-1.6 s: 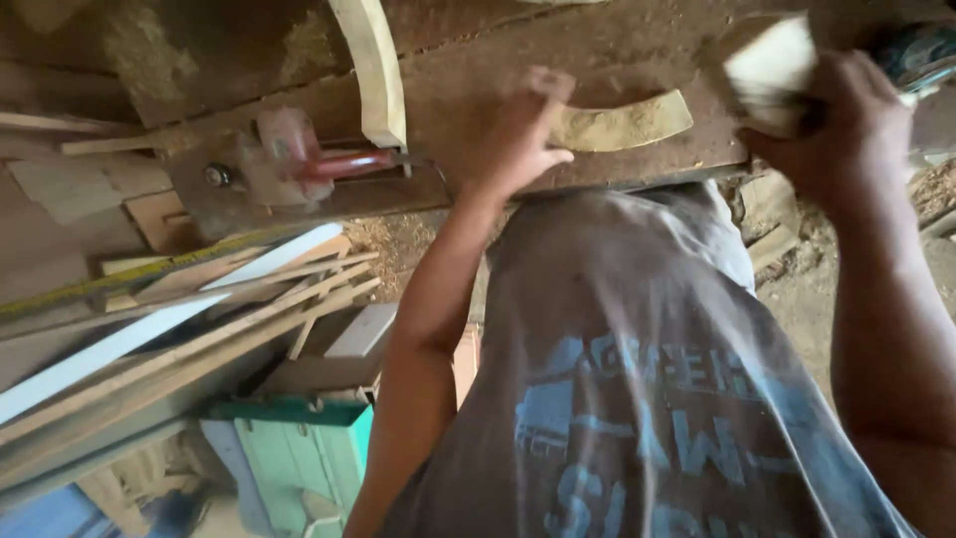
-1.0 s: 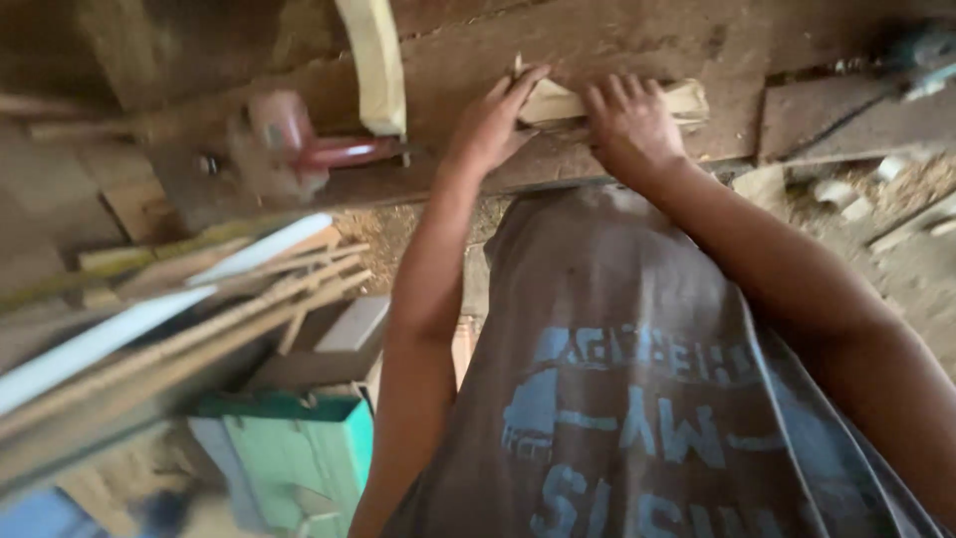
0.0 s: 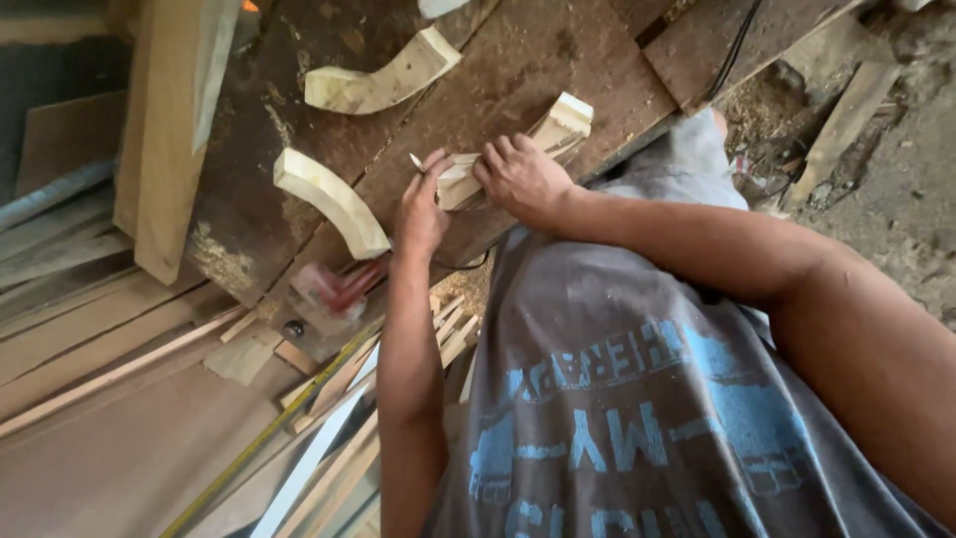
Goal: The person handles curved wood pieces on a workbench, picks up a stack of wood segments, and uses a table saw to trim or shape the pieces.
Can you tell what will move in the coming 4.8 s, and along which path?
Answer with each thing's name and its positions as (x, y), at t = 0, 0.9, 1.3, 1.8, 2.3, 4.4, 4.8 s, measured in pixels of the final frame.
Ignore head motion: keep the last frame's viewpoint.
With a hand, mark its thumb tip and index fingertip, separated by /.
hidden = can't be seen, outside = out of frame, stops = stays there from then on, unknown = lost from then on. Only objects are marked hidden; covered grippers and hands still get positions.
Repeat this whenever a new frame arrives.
curved wooden template with notched ends: (515, 157) (530, 144) (541, 145) (522, 151) (500, 157) (849, 131) (844, 85)
pale curved wood segment: (335, 199) (335, 199) (335, 199) (335, 199) (335, 199) (319, 184) (495, 195)
pencil: (417, 163) (546, 84) (575, 97) (493, 143) (428, 181) hidden hidden
left hand: (442, 200)/(449, 159) (567, 94)/(571, 80) (588, 107)/(594, 99) (498, 69)/(495, 68) (430, 188)/(429, 178) (353, 174)/(323, 185) (487, 251)/(477, 204)
right hand: (499, 185)/(486, 161) (497, 186)/(479, 162) (497, 184)/(474, 150) (495, 178)/(485, 159) (509, 190)/(485, 165) (794, 177)/(850, 141) (780, 154)/(848, 91)

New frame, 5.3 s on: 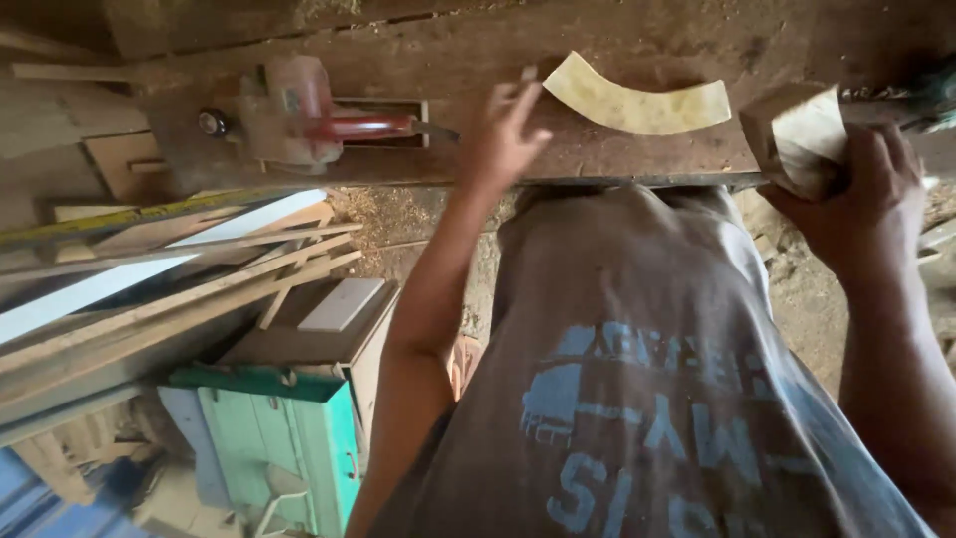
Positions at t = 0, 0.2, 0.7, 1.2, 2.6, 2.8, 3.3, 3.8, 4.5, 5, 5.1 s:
curved wooden template with notched ends: (796, 139) (853, 84) (955, 191) (792, 161) (633, 98) (620, 109) (627, 115) (638, 116) (633, 107) (633, 91) (638, 98)
pale curved wood segment: (639, 108) (634, 102) (657, 142) (641, 108) stops
pencil: (526, 78) (665, 55) (584, 59) (507, 63) hidden (525, 56) hidden hidden (546, 85) (520, 114) (515, 120)
left hand: (550, 134)/(538, 80) (650, 134)/(671, 61) (580, 153)/(585, 97) (516, 108)/(513, 76) (529, 117)/(529, 91) (540, 86)/(546, 63) (732, 93)/(738, 92) (705, 61)/(705, 68) (541, 111)/(548, 89) (519, 129)/(525, 120) (497, 149)/(501, 139)
right hand: (768, 184)/(838, 150) (779, 159)/(852, 113) (887, 206)/(933, 208) (750, 202)/(801, 160) (611, 122)/(611, 96) (595, 124)/(597, 101) (582, 124)/(580, 87) (589, 123)/(587, 93) (615, 143)/(615, 102) (615, 126)/(612, 72) (620, 130)/(616, 72)

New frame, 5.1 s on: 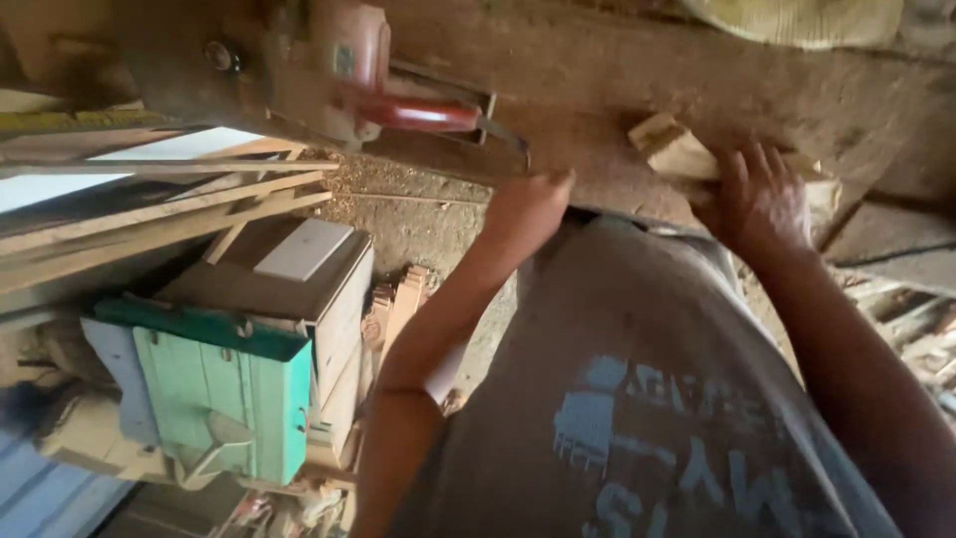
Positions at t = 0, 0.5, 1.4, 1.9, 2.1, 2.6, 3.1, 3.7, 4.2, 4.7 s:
curved wooden template with notched ends: (724, 169) (918, 113) (911, 112) (911, 112) (911, 112) (911, 112) hidden hidden hidden hidden
pale curved wood segment: (726, 182) (726, 182) (729, 262) (739, 242) (738, 273) (773, 458) (712, 536) outside outside outside
pale curved wood segment: (799, 21) (799, 21) outside (721, 168) (717, 218) (800, 442) outside outside outside outside
pale curved wood segment: hidden hidden (763, 23) (757, 196) (755, 256) (823, 505) hidden hidden hidden hidden
pencil: (603, 165) (572, 196) outside hidden hidden hidden hidden hidden hidden hidden
left hand: (572, 186)/(578, 176) (569, 211)/(569, 190) (680, 23)/outside (667, 214)/(680, 173) (676, 278)/(689, 241) (746, 471)/(771, 438) outside outside outside outside
right hand: (699, 197)/(718, 142) (869, 172)/outside (705, 290)/(750, 269) (713, 267)/(724, 238) (722, 290)/(730, 249) (755, 472)/(767, 431) outside/(718, 521) outside outside outside

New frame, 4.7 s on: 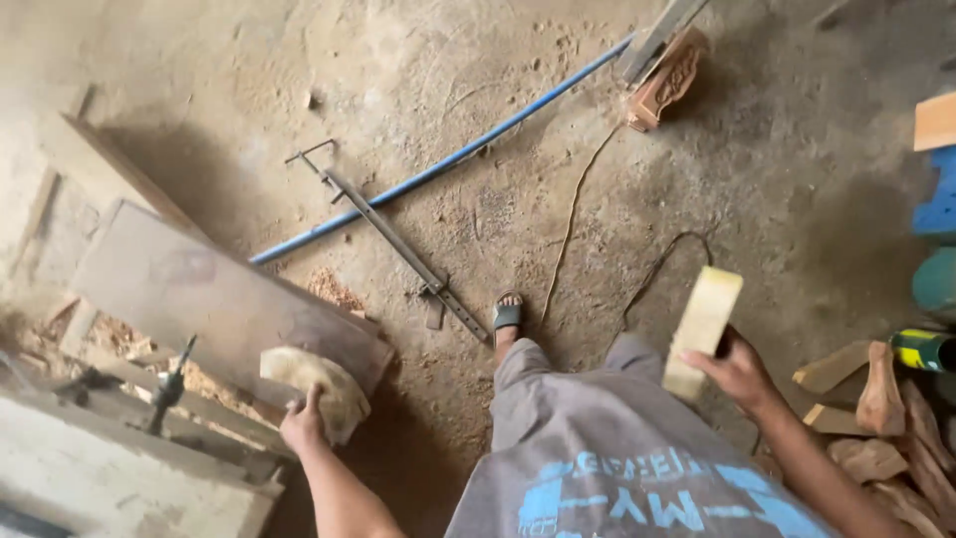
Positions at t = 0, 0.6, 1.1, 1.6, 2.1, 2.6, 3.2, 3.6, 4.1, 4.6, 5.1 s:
pale curved wood segment: (702, 332) (618, 136) (542, 249) (530, 450) outside outside outside outside outside outside outside
left hand: (289, 377)/(288, 380) (648, 167)/(611, 152) (553, 246)/(535, 255) (561, 473)/(536, 448) outside outside outside outside outside outside outside
right hand: (682, 357)/(686, 332) outside unknown

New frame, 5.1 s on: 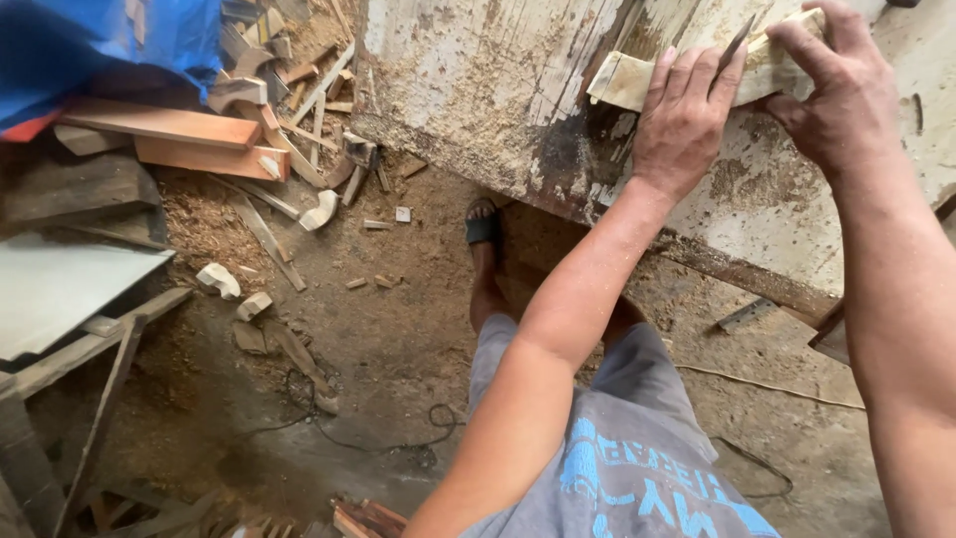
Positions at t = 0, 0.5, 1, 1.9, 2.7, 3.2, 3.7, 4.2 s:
pale curved wood segment: (710, 75) (713, 65) (722, 56) (736, 56) (762, 22) (704, 181) (654, 179) (648, 153)
pencil: (735, 45) (740, 33) (743, 23) (767, 22) (791, 1) (740, 96) (699, 171) (698, 147)
left hand: (708, 85)/(738, 45) (727, 81)/(743, 33) (719, 65)/(753, 19) (743, 61)/(761, 24) (761, 31)/outside (695, 245)/(690, 202) (675, 203)/(709, 164) (664, 177)/(695, 145)
right hand: (769, 100)/(777, 51) (781, 86)/(785, 38) (785, 55)/(800, 18) (777, 80)/(800, 35) (823, 83)/(840, 13) (684, 247)/(714, 213) (669, 232)/(711, 197) (649, 216)/(698, 191)

